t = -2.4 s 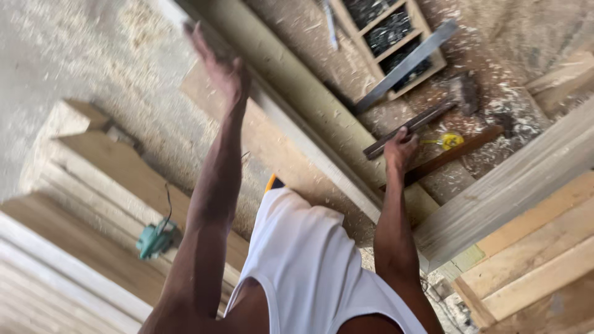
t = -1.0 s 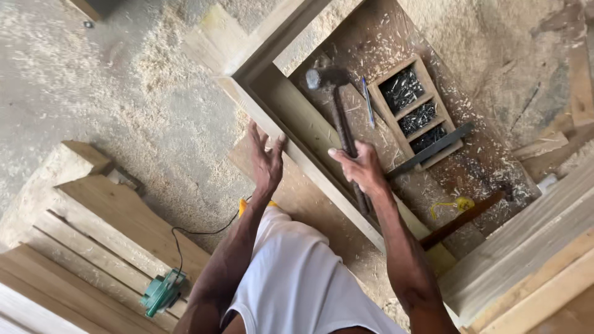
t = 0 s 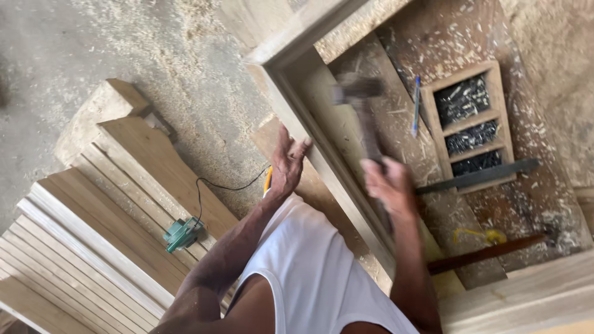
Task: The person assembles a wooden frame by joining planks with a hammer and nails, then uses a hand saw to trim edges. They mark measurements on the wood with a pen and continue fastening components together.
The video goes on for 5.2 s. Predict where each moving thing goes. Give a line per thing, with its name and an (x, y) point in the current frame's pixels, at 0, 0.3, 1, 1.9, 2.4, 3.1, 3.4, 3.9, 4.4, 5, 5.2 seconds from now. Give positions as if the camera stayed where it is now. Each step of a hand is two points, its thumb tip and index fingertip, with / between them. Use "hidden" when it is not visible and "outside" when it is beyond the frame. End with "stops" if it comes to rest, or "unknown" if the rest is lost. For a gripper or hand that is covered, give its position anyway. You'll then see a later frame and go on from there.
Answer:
small sledgehammer with rebar handle: (369, 139) (540, 201) (384, 181) outside outside outside (477, 329) (346, 183) (376, 190) (386, 198) (386, 198)
pale rebated plank with tenon ends: (339, 190) (339, 190) (339, 190) (339, 190) (334, 211) (312, 200) (307, 197) (319, 198) (303, 213) (318, 241) (322, 246)
left hand: (308, 142)/(286, 125) (309, 144)/(303, 145) (313, 162)/(307, 155) (317, 177)/(329, 175) (322, 182)/(330, 184) (298, 180)/(306, 175) (296, 174)/(289, 170) (305, 177)/(292, 167) (276, 189)/(273, 193) (270, 211)/(274, 210) (283, 220)/(271, 230)
right hand: (369, 162)/(372, 171) (510, 138)/(518, 139) (375, 201)/(382, 210) outside outside outside outside (346, 200)/(354, 200) (372, 207)/(379, 206) (348, 301)/(369, 278) (362, 305)/(377, 289)

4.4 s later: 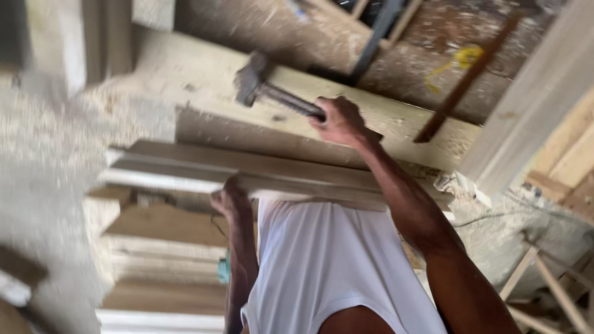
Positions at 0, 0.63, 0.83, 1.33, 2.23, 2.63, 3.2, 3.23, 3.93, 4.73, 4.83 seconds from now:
pale rebated plank with tenon ends: (278, 176) (295, 188) (293, 190) (309, 177) (310, 70) (375, 79) (387, 98) (391, 95) (428, 100) (418, 102) (418, 102)
claw hammer with wooden handle: (471, 74) (471, 74) (471, 74) (471, 74) (471, 74) (471, 74) (471, 74) (471, 74) (469, 136) (512, 276) (563, 288)
long wooden frame side beam: (97, 37) (97, 37) (97, 37) (97, 37) outside outside outside stops
left hand: (234, 175)/(234, 180) (231, 197)/(232, 194) (236, 196)/(230, 212) (235, 170)/(221, 159) (100, 52)/(68, 53) (181, 68)/(169, 90) (342, 132)/(336, 114) (359, 133)/(357, 111) (435, 149)/(463, 108) (444, 167)/(461, 148) (460, 189)/(472, 182)
right hand: (312, 122)/(320, 116) (369, 220)/(371, 186) (382, 215)/(381, 191) (413, 228)/(416, 206) (440, 149)/(440, 119) (491, 141)/(490, 121) (448, 156)/(455, 151) (447, 150)/(453, 145) (428, 131)/(442, 120) (461, 244)/(455, 243) (504, 250)/(509, 245)

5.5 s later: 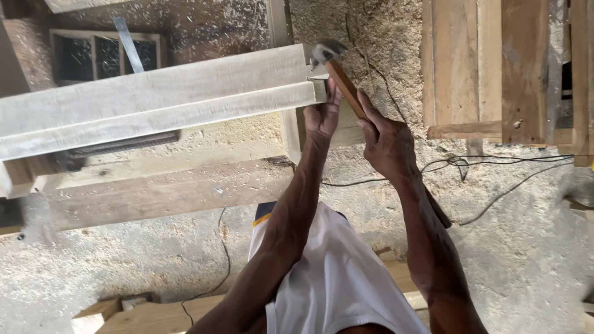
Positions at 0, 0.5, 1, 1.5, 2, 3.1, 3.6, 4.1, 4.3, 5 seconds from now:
pale rebated plank with tenon ends: (135, 105) (135, 105) (135, 105) (135, 105) (135, 105) (139, 106) (149, 101) (159, 120) (161, 115) (145, 113)
claw hammer with wooden handle: (371, 125) (366, 109) (359, 115) (338, 127) (169, 180) outside (95, 178) (102, 160) stops
left hand: (312, 91)/(319, 82) (308, 82)/(313, 76) (299, 73)/(307, 65) (344, 173)/(351, 170) (17, 217)/(28, 206) outside outside outside outside/(15, 54) (34, 95)/(44, 95)
right hand: (361, 125)/(363, 91) (358, 116)/(357, 84) (357, 121)/(355, 90) (333, 133)/(331, 105) (174, 184)/(156, 160) outside (117, 185)/(104, 171) (118, 139)/(112, 124) (116, 130)/(103, 96) (133, 120)/(112, 86)

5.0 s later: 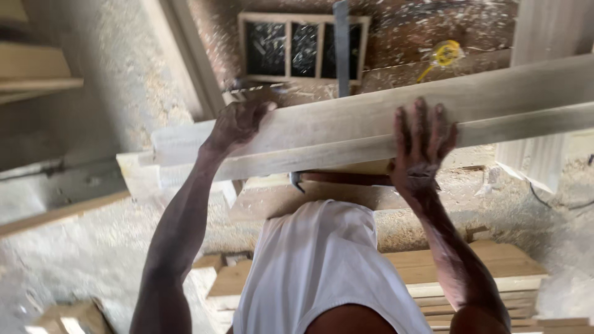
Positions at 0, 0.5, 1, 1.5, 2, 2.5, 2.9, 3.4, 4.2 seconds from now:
pale rebated plank with tenon ends: (381, 125) (355, 153) (350, 111) (351, 151) (333, 153) (350, 139) (350, 139) (350, 139) (361, 134)
blue ballpoint pen: (147, 138) (147, 138) (198, 108) (223, 93) (256, 110) (296, 130) (381, 218) (438, 296) (410, 230)
left hand: (269, 107)/(268, 104) (297, 182)/(283, 142) (292, 94)/(277, 104) (292, 134)/(284, 134) (289, 130)/(286, 134) (281, 117)/(278, 106) (347, 213)/(353, 217) (351, 214)/(359, 215) (266, 131)/(265, 131)
right hand: (404, 145)/(401, 111) (414, 162)/(404, 135) (376, 87)/(394, 84) (279, 94)/(286, 90) (275, 99)/(279, 96) (332, 127)/(327, 125) (377, 220)/(383, 222) (409, 245)/(404, 234) (394, 153)/(393, 149)

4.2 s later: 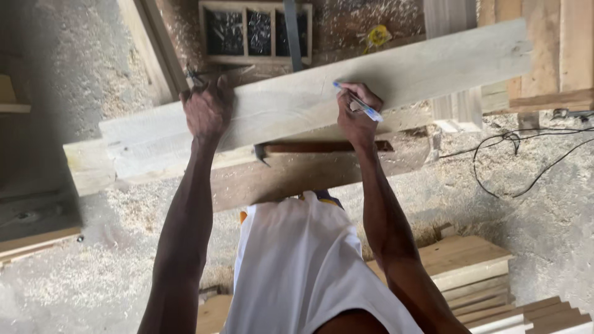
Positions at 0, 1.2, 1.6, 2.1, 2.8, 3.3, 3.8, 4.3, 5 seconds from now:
pale rebated plank with tenon ends: (316, 97) (328, 92) (322, 92) (321, 97) (317, 98) stops
blue ballpoint pen: (357, 101) (394, 112) (380, 98) (401, 105) (387, 119) (406, 110) (424, 109) (449, 99) (481, 85)
left hand: (220, 72)/(220, 81) (224, 68)/(225, 90) (223, 71)/(224, 93) (223, 69)/(222, 92) (221, 69)/(223, 85) (223, 68)/(223, 90) (227, 68)/(224, 94) (222, 68)/(219, 94) (220, 70)/(218, 85)
right hand: (343, 85)/(341, 80) (354, 108)/(353, 102) (349, 91)/(345, 87) (370, 101)/(369, 97) (359, 110)/(355, 110) (371, 104)/(370, 97) (387, 101)/(383, 102) (407, 93)/(404, 93) (418, 91)/(417, 93)

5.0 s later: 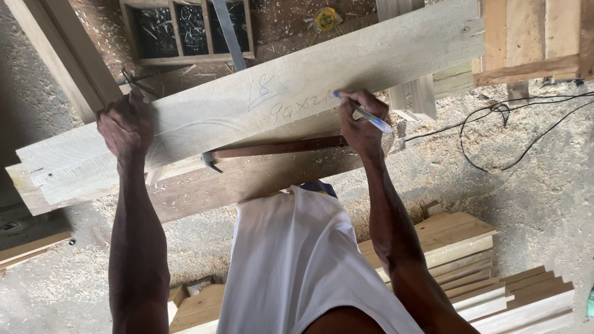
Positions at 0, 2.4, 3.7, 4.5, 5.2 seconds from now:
pale rebated plank with tenon ends: (260, 100) hidden (302, 211) (299, 216) (344, 200)
blue ballpoint pen: (362, 111) (336, 194) (331, 239) (344, 228) (364, 215)
right hand: (345, 97)/(345, 99) (336, 172)/(339, 167) (329, 225)/(312, 212) (327, 230)/(329, 220) (347, 205)/(350, 191)

